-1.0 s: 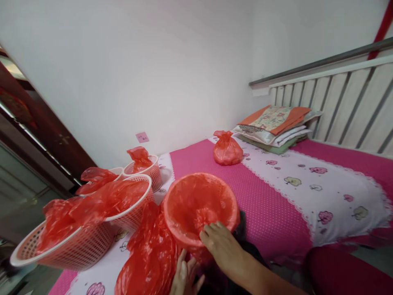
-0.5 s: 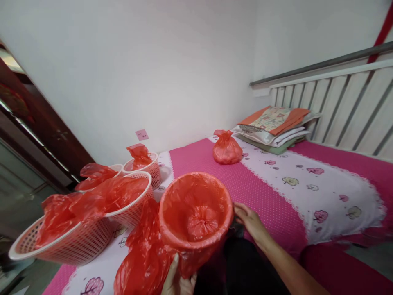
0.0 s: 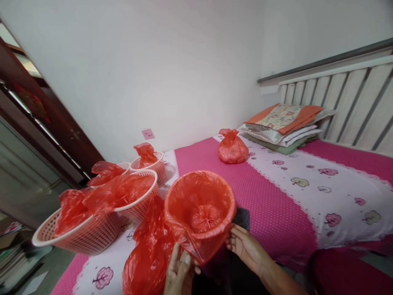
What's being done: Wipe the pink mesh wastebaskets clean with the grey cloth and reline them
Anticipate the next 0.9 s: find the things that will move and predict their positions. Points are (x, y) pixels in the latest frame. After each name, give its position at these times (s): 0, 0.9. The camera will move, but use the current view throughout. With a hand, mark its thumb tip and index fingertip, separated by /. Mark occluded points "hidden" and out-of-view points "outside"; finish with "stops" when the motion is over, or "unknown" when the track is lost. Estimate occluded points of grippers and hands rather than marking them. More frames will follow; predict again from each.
red plastic bin liner: (200, 211) (200, 203)
left hand: (188, 254)/(180, 235) (198, 249)/(189, 230)
right hand: (227, 224)/(226, 230) (235, 192)/(239, 200)

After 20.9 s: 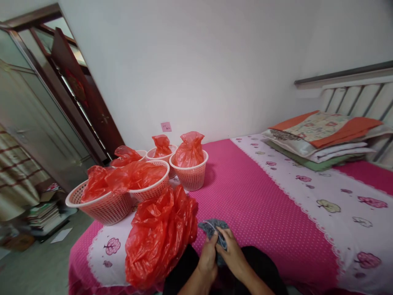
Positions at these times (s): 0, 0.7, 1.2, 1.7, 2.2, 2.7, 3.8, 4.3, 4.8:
grey cloth: (215, 235) (238, 227) (239, 229) (241, 228) (240, 226) (237, 219) (249, 218) (240, 224) (243, 222)
left hand: (217, 229)/(221, 227) (229, 242)/(226, 223) (206, 231)/(205, 231) (203, 236)/(202, 224) (207, 230)/(210, 230) (204, 206)/(206, 203) (208, 199)/(207, 206) (212, 221)/(206, 219) (216, 220)/(210, 220)
right hand: (217, 240)/(215, 226) (261, 224)/(259, 224) (272, 220)/(272, 219) (270, 205)/(268, 206) (268, 223)/(267, 224) (264, 198)/(261, 198) (273, 199)/(276, 200) (271, 218)/(275, 217) (242, 220)/(238, 215)

